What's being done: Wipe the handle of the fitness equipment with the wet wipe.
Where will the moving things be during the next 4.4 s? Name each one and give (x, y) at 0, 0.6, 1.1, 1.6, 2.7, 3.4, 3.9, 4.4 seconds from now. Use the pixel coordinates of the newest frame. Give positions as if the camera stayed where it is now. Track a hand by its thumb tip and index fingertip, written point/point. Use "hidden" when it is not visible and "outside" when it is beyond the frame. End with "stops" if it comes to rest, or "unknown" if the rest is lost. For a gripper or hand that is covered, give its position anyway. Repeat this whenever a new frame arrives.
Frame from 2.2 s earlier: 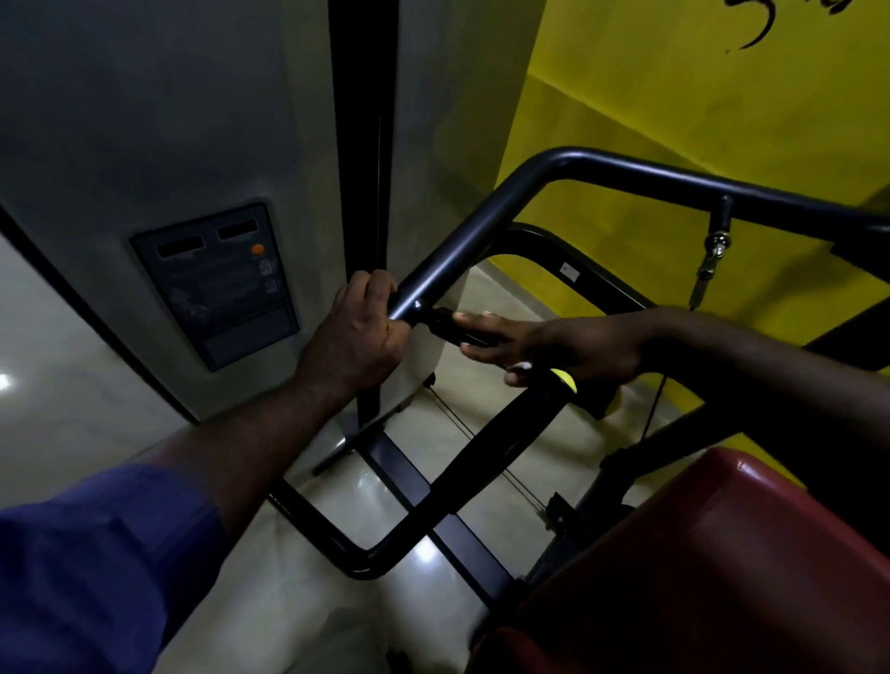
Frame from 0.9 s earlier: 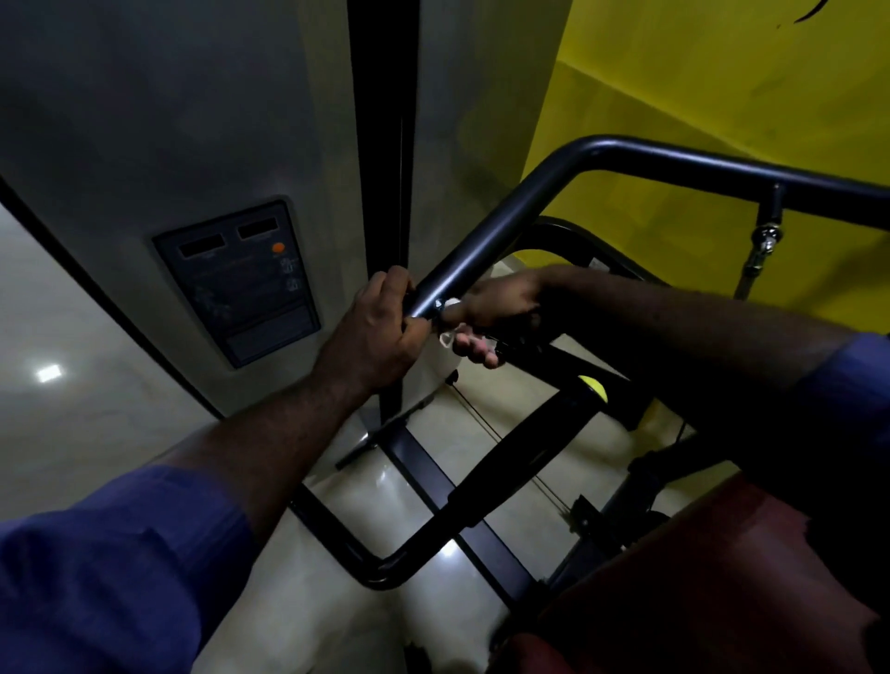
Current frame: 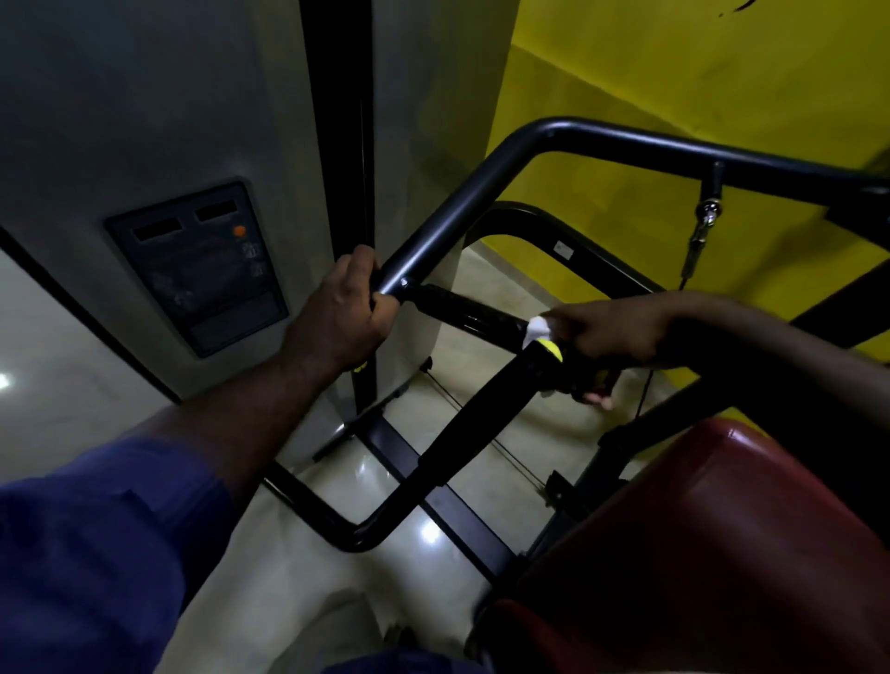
white wet wipe: (537, 331) (545, 307) (580, 340) hidden (576, 387) (600, 335) hidden hidden
right hand: (556, 383)/(534, 382) (527, 314)/(533, 342) (576, 358)/(593, 324) (565, 338)/(565, 348) (608, 358)/(575, 366) (601, 332)/(572, 327) (504, 363)/(475, 325) (487, 340)/(439, 306)

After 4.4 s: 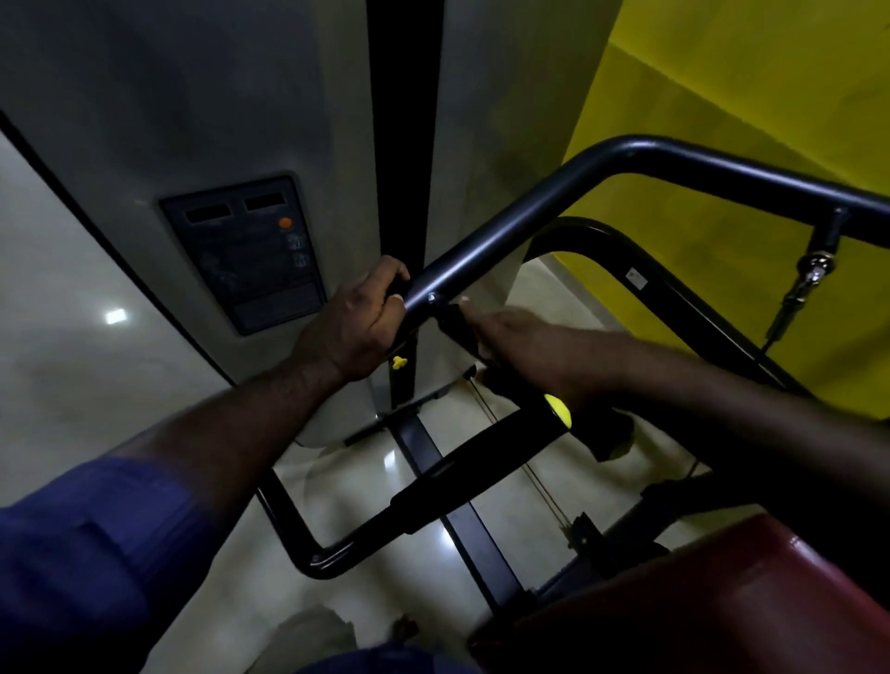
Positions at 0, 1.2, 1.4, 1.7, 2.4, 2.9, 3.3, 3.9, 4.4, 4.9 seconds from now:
white wet wipe: hidden hidden (534, 359) (610, 398) hidden hidden hidden hidden hidden hidden
left hand: (395, 294)/(406, 282) (409, 305)/(412, 277) (432, 343)/(446, 282) (443, 375)/(488, 310) unknown
right hand: (503, 377)/(460, 330) (453, 349)/(439, 304) (503, 382)/(534, 396) (574, 384)/(580, 417) unknown

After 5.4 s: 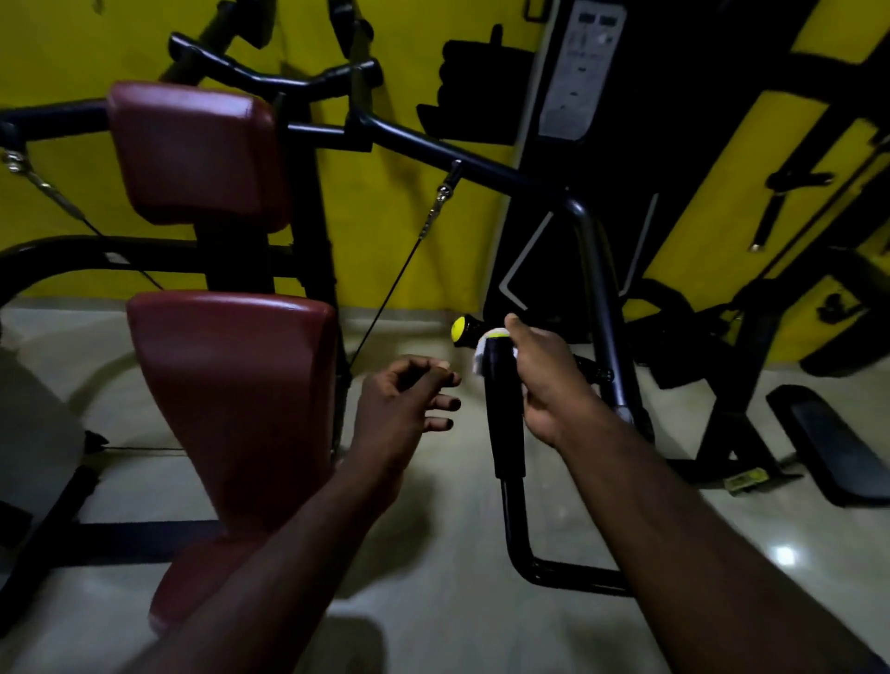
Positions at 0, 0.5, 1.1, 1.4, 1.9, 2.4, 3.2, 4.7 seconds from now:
white wet wipe: (487, 347) (483, 391) (510, 468) (497, 366) (483, 332) (485, 342) (490, 359) (511, 513)
left hand: (441, 369)/(445, 372) (440, 354)/(447, 365) (422, 354)/(440, 374) (431, 373)/(450, 393) (443, 426)/(486, 440) (458, 457)/(476, 461) (426, 379)/(436, 396) (546, 372)/(526, 385)
right hand: (512, 320)/(481, 349) (498, 356)/(497, 359) (481, 444)/(509, 443) (451, 373)/(490, 342) (477, 392)/(482, 385) (484, 396)/(482, 392) (503, 322)/(478, 360) (480, 511)/(515, 550)

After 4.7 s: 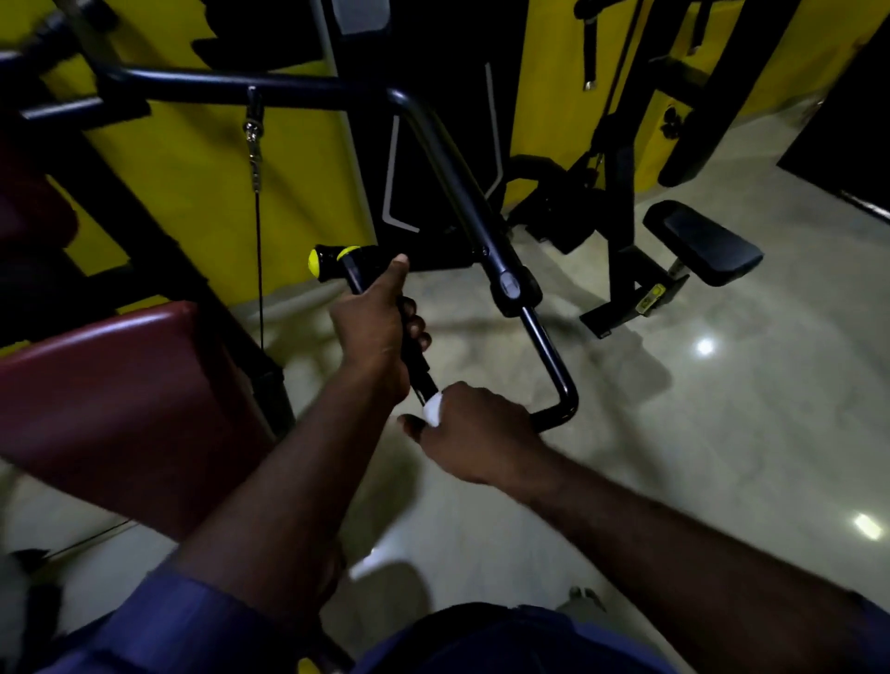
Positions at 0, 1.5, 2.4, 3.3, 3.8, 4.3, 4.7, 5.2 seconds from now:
white wet wipe: (434, 409) (549, 353) (542, 311) (431, 270) (373, 248) (362, 268) (392, 270) (425, 272)
left hand: (410, 267)/(397, 288) (414, 372)/(425, 390) (435, 339)/(401, 370) (350, 248)/(356, 299) (355, 235)/(371, 296) (370, 246)/(359, 306) (370, 254)/(354, 307) (369, 256)/(360, 313)
right hand: (406, 421)/(449, 436) (532, 338)/(535, 343) (548, 309)/(518, 327) (310, 255)/(343, 263) (369, 227)/(357, 273) (377, 275)/(384, 277) (335, 290)/(320, 273) (439, 296)/(418, 284)

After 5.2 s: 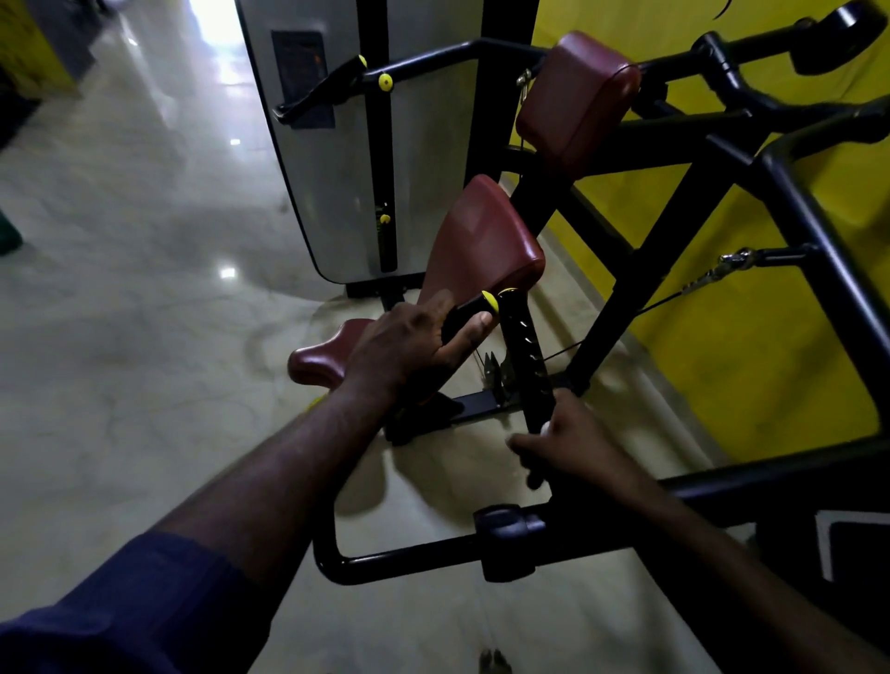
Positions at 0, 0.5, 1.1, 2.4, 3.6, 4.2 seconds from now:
white wet wipe: (547, 429) (535, 349) hidden (512, 365) (526, 467) hidden
left hand: (485, 316)/(446, 326) (484, 318)/(450, 324) (487, 318)/(445, 325) (482, 319)/(448, 325) (484, 321)/(448, 319) (466, 310)/(438, 340)
right hand: (512, 444)/(530, 422) (500, 374)/(502, 318) (483, 272)/(483, 297) (499, 370)/(526, 337) (530, 474)/(556, 411) (460, 283)/(482, 306)

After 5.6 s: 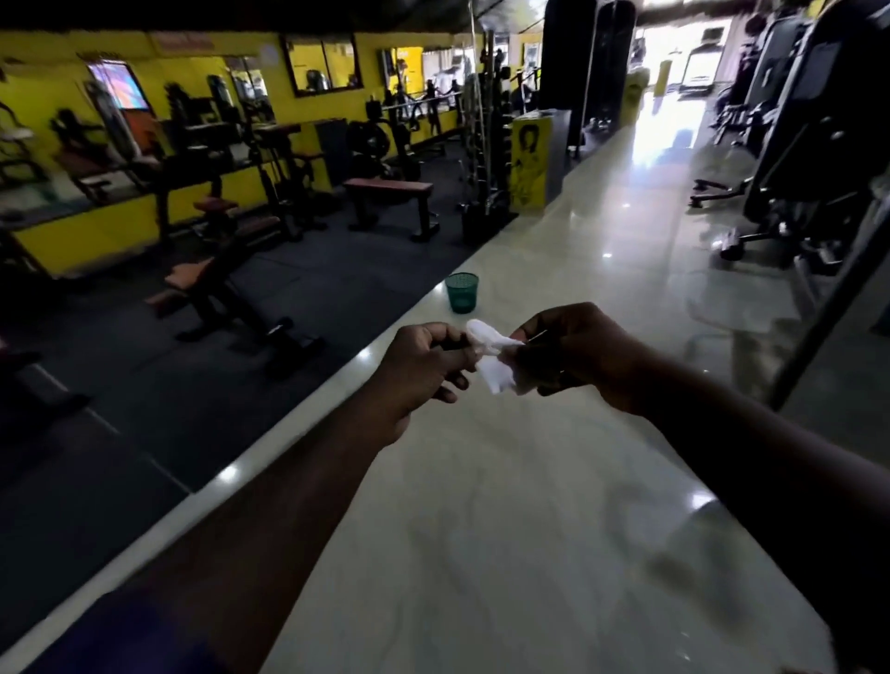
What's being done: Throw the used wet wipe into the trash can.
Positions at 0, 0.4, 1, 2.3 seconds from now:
white wet wipe: (494, 356) (495, 211) (469, 148) (458, 201)
left hand: (477, 353)/(473, 354) (423, 220)/(413, 231) (420, 139)/(411, 148) (442, 192)/(438, 194)
right hand: (510, 357)/(518, 356) (494, 208)/(501, 207) (474, 145)/(476, 143) (460, 203)/(460, 201)

